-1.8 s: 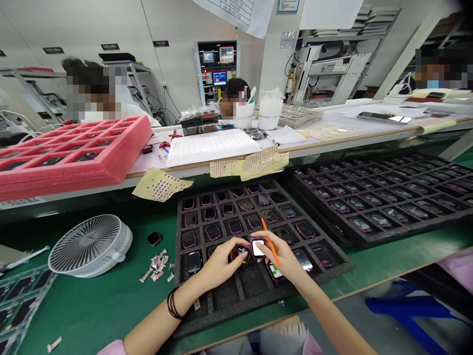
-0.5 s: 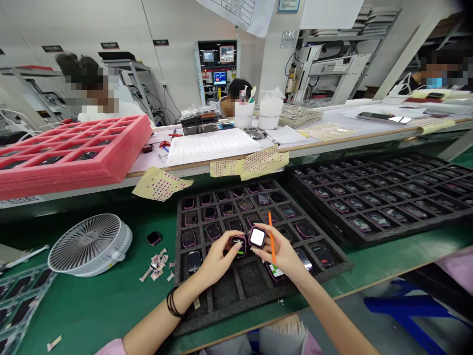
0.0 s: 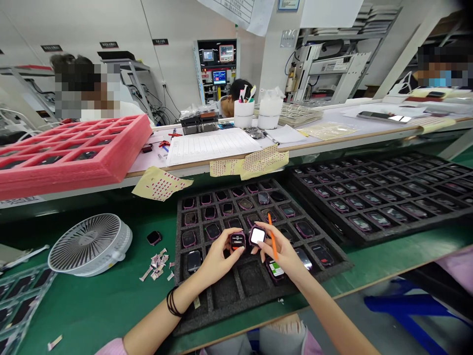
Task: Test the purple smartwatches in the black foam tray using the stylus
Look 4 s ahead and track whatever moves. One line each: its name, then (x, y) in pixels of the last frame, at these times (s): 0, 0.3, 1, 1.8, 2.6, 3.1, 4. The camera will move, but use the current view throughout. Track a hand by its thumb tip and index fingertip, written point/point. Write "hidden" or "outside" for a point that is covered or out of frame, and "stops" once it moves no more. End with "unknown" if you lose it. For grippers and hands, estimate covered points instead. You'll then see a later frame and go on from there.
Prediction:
purple smartwatch: (257, 237) (258, 240) (259, 240) (259, 240) (262, 242) (260, 240) (263, 245)
left hand: (243, 248)/(242, 232) (241, 245)/(242, 236) (240, 241)/(242, 232) (238, 239)/(241, 234) (239, 241)/(243, 236) (241, 242)/(241, 234) (239, 238)/(243, 240)

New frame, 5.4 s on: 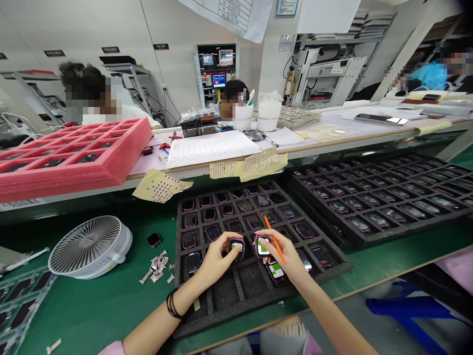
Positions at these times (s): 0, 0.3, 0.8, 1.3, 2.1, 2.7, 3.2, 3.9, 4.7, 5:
left hand: (241, 245)/(242, 240) (243, 249)/(246, 243) (245, 251)/(247, 244) (241, 247)/(241, 231) (237, 238)/(240, 231) (242, 246)/(239, 229) (238, 238)/(241, 241) (242, 245)/(239, 236) (238, 239)/(240, 234) (241, 245)/(239, 229)

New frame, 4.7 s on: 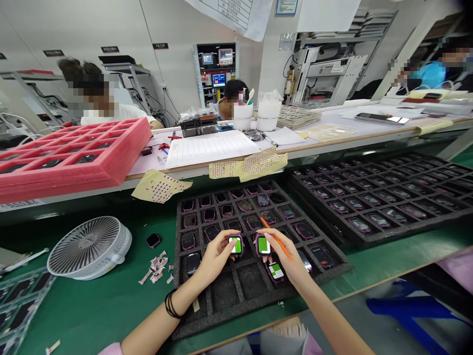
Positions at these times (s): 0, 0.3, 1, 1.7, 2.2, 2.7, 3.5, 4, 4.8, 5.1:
purple smartwatch: (236, 246) (236, 241) (237, 244) (244, 257) (236, 244) (234, 239) (232, 245) (234, 243) (239, 249) (237, 242)
left hand: (237, 240)/(240, 234) (241, 245)/(238, 229) (240, 244)/(240, 232) (246, 254)/(251, 249) (234, 236)/(240, 233) (240, 246)/(236, 230) (238, 240)/(237, 236) (241, 244)/(238, 232) (240, 247)/(245, 239) (239, 248)/(241, 233)
right hand: (265, 235)/(257, 235) (261, 237)/(256, 229) (258, 242)/(255, 230) (260, 242)/(255, 237) (264, 235)/(256, 230) (256, 245)/(256, 228) (261, 237)/(259, 238) (258, 239)/(255, 233) (253, 251)/(251, 235) (255, 246)/(253, 230)

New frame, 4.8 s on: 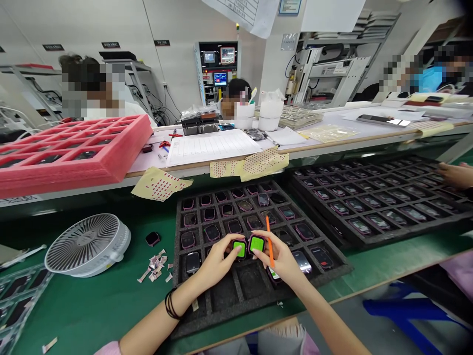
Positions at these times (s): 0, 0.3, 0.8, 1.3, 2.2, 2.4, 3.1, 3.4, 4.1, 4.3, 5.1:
purple smartwatch: (239, 248) (237, 242) (237, 239) (233, 242) (227, 242) (232, 241) (238, 247) (238, 248) (239, 253) (237, 251) (242, 260)
purple smartwatch: (256, 245) (255, 240) (255, 238) (261, 242) (271, 243) (269, 243) (255, 247) (255, 249) (253, 251) (253, 249) (250, 259)
orange stylus: (270, 242) (270, 240) (270, 240) (273, 239) (280, 244) (280, 244) (266, 239) (266, 239) (266, 239) (267, 238) (262, 243)
left hand: (240, 247)/(245, 239) (239, 247)/(241, 232) (239, 243)/(239, 228) (240, 246)/(238, 229) (238, 247)/(234, 232) (241, 251)/(235, 227) (242, 258)/(242, 232) (244, 258)/(244, 235) (246, 263)/(250, 240) (239, 258)/(246, 231) (241, 261)/(258, 247)
right hand: (253, 251)/(251, 235) (255, 246)/(253, 230) (256, 245)/(254, 227) (258, 242)/(256, 228) (262, 243)/(261, 231) (261, 242)/(260, 231) (253, 253)/(249, 230) (252, 256)/(247, 230) (252, 258)/(247, 228) (253, 255)/(248, 228) (252, 267)/(243, 231)

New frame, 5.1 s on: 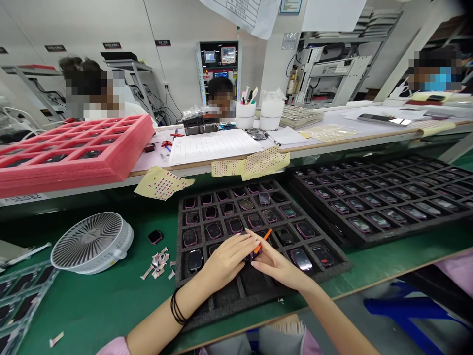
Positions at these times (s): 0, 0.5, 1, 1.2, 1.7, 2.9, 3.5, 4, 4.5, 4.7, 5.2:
purple smartwatch: (243, 257) (246, 264) (246, 264) (245, 268) (243, 263) (240, 256) (241, 260) (242, 260) (242, 258) (241, 259) (242, 254)
purple smartwatch: (251, 256) (256, 262) (254, 262) (255, 266) (252, 261) (248, 253) stops
orange stylus: (263, 241) (263, 244) (263, 243) (264, 243) (259, 243) (273, 249) (265, 250) (260, 249) (283, 248) (287, 266) (303, 265)
left hand: (242, 258)/(259, 244) (252, 275)/(254, 245) (250, 271)/(254, 246) (253, 276)/(257, 249) (251, 272)/(254, 249) (246, 264)/(241, 237) (247, 266)/(246, 243) (246, 266)/(247, 243) (248, 266)/(245, 242) (248, 267)/(247, 242) (244, 265)/(243, 237)
right hand: (253, 263)/(244, 229) (259, 271)/(244, 240) (256, 271)/(242, 238) (254, 275)/(242, 241) (248, 276)/(240, 240) (253, 263)/(248, 237) (251, 262)/(245, 240) (244, 266)/(239, 237) (269, 243)/(255, 229) (272, 257)/(255, 258) (294, 246)/(272, 265)

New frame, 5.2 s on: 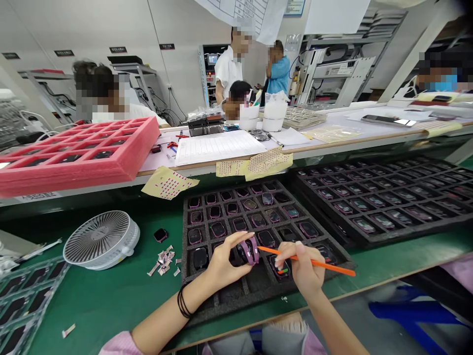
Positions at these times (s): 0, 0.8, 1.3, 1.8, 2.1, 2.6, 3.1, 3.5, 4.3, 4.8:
orange stylus: (307, 261) (300, 268) (297, 274) (293, 273) (297, 270) (294, 268) (301, 269) (297, 268) stops
right hand: (297, 243)/(276, 262) (286, 249)/(271, 264) (277, 255)/(265, 273) (277, 252)/(266, 272) (280, 250)/(268, 273) (277, 249)/(266, 271) (283, 250)/(270, 267) (279, 249)/(267, 264) (274, 251)/(267, 266) (275, 251)/(266, 267)

